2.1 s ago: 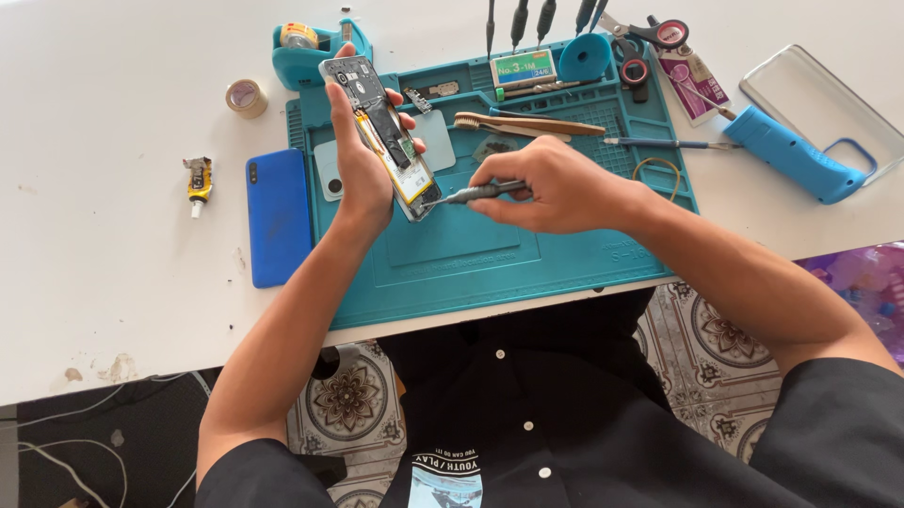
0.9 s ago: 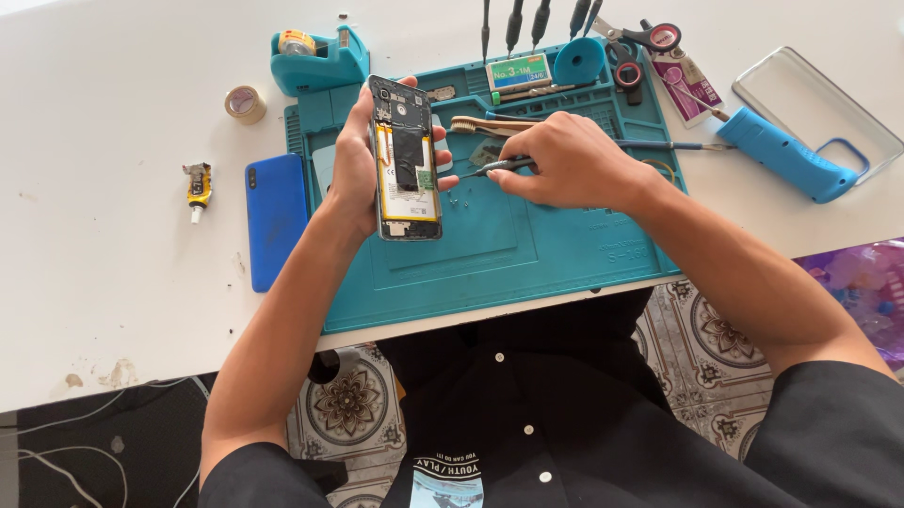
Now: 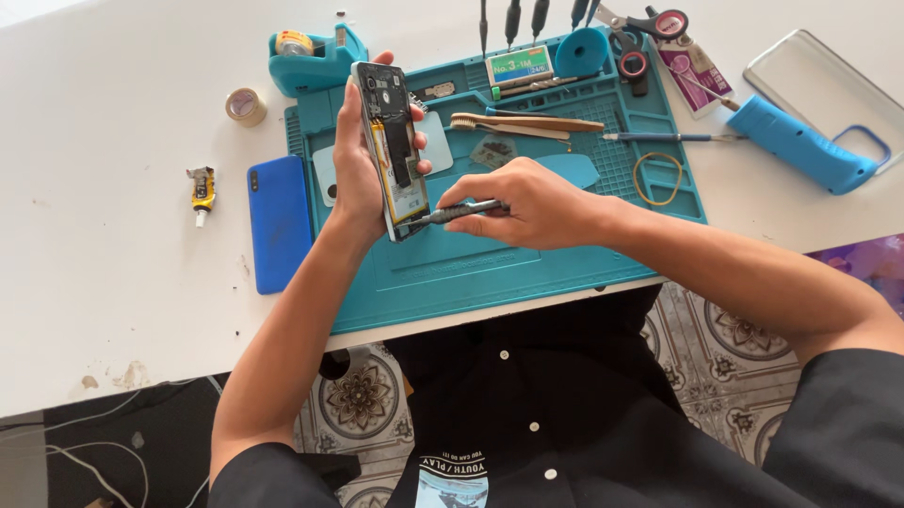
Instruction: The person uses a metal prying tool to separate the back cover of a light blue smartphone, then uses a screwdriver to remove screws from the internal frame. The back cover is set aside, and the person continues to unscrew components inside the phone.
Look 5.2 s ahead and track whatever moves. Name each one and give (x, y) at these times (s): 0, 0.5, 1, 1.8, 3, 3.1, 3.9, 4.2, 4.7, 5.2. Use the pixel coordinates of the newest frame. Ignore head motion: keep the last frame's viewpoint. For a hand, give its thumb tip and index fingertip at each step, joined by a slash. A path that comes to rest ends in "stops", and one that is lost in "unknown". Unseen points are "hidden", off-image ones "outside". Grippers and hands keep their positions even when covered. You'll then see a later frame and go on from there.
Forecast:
gray precision screwdriver: (458, 212) (459, 217) (460, 213) (459, 209) (477, 195) (482, 189) (466, 202) (456, 198) (461, 240) (457, 245)
left hand: (347, 87)/(385, 56) (342, 93)/(373, 57) (350, 93)/(376, 61) (356, 91)/(377, 60) (365, 89)/(380, 58) (366, 89)/(382, 59) (367, 90)/(380, 58) (369, 92)/(378, 59) (378, 105)/(370, 64) (383, 106)/(372, 63)
right hand: (456, 232)/(442, 208) (451, 233)/(453, 218) (455, 240)/(444, 177) (457, 232)/(455, 173) (468, 212)/(469, 201) (472, 203)/(474, 194) (461, 218)/(458, 203) (457, 222)/(457, 194) (440, 239)/(425, 226) (440, 249)/(432, 227)

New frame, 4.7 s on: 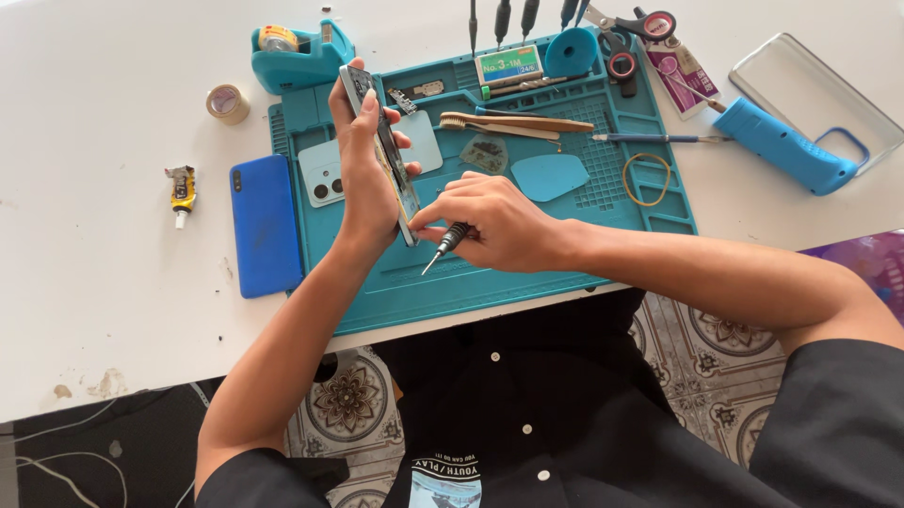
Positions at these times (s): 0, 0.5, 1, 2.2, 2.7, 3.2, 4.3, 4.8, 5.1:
opened smartphone with exposed battery: (381, 154) (384, 155) (385, 151) (389, 152) (386, 154) (383, 156) (396, 196) stops
gray precision screwdriver: (451, 241) (446, 246) (459, 204) (470, 192) (469, 187) (469, 131) (475, 163) stops
left hand: (366, 103)/(357, 61) (370, 105)/(359, 61) (361, 97)/(364, 57) (362, 103)/(403, 60) (359, 112)/(402, 67) (395, 130)/(399, 67) (392, 121)/(434, 123) (396, 122)/(433, 125) (402, 120)/(438, 126)
right hand: (429, 240)/(414, 227) (430, 250)/(421, 228) (458, 211)/(447, 189) (479, 201)/(467, 184) (469, 200)/(470, 182) (464, 146)/(450, 115) (457, 167)/(476, 169) (458, 175)/(469, 138) (465, 166)/(473, 130)

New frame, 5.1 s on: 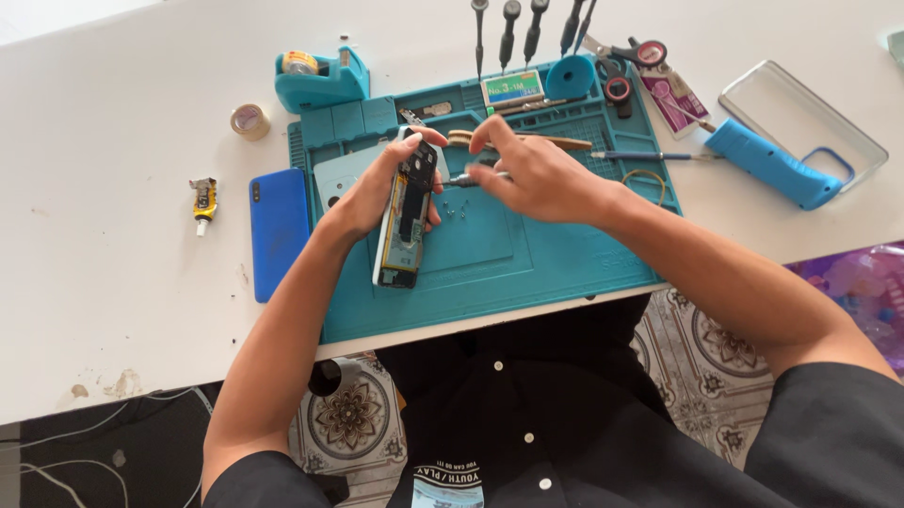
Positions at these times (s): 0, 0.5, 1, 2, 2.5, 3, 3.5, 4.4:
gray precision screwdriver: (477, 179) (480, 179) (479, 178) (495, 170) (501, 178) (496, 156) (463, 174) (463, 185)
right hand: (470, 181)/(479, 148) (467, 196)/(477, 145) (470, 193)/(479, 143) (479, 188)/(480, 169) (487, 190)/(493, 178) (486, 166)/(488, 153) (463, 188)/(455, 167) (457, 209)/(450, 174)

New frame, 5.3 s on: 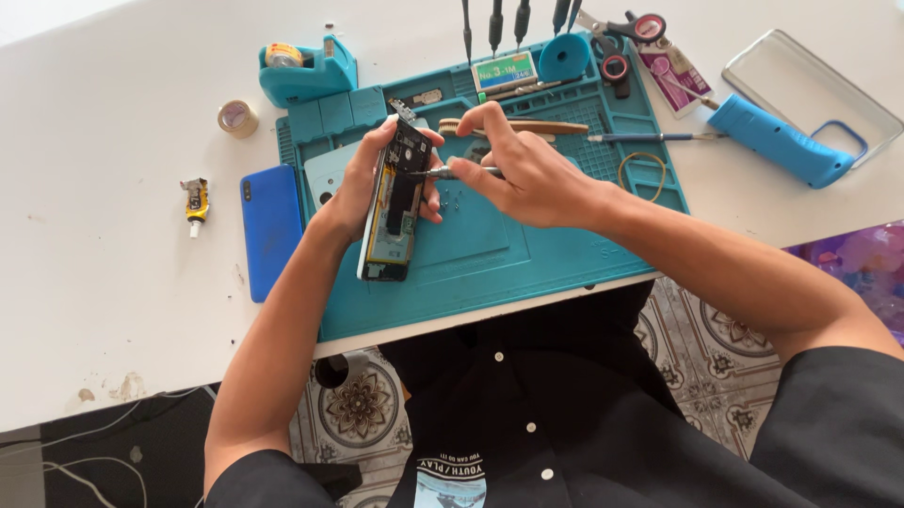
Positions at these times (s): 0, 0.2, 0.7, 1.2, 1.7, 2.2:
right hand: (454, 183)/(465, 130) (456, 185)/(464, 164) (457, 176)/(462, 162) (456, 178)/(464, 163) (455, 181)/(464, 140) (455, 183)/(459, 146)

